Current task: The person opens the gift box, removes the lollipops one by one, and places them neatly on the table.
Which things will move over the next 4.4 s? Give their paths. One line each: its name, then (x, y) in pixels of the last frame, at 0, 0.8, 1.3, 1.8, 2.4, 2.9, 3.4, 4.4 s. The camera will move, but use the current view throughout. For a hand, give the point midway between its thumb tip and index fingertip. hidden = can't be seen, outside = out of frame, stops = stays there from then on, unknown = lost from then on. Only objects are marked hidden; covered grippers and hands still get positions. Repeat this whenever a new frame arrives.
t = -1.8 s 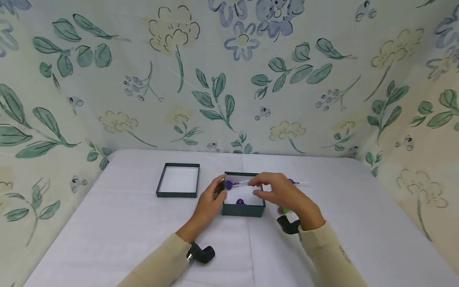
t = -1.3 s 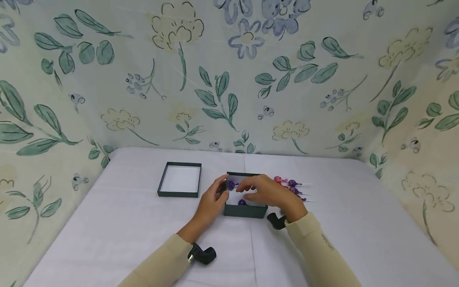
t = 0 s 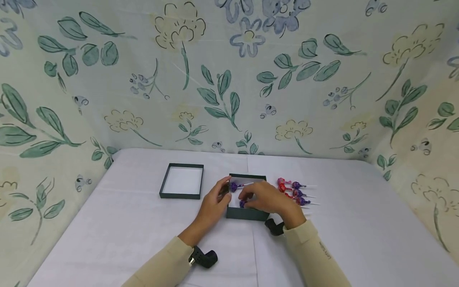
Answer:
purple lollipop: (243, 204) (242, 196) (244, 186) (250, 181) (263, 182) (276, 187) (288, 190) (305, 194)
right hand: (245, 204) (244, 197) (247, 187) (252, 183) (265, 184) (278, 189) (290, 191) (309, 195)

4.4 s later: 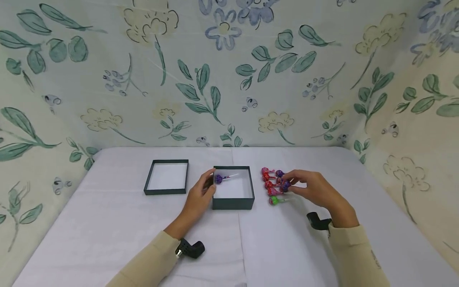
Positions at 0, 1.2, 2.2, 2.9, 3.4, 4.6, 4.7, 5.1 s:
purple lollipop: (285, 185) (288, 192) (288, 195) stops
right hand: (290, 185) (292, 194) (291, 198) (290, 197) (291, 197) (275, 188) (269, 185) (246, 178)

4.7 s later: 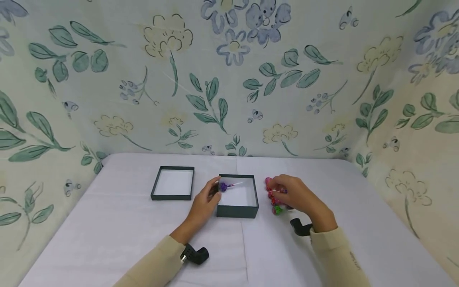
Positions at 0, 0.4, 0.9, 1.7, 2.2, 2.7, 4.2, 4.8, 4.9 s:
purple lollipop: (224, 187) (224, 187) (224, 187) (224, 190) (224, 192) (225, 194) (231, 179) (254, 177) (258, 179)
right hand: (273, 192) (251, 185) (233, 185) (228, 191) (228, 193) (229, 196) (234, 180) (256, 178) (260, 180)

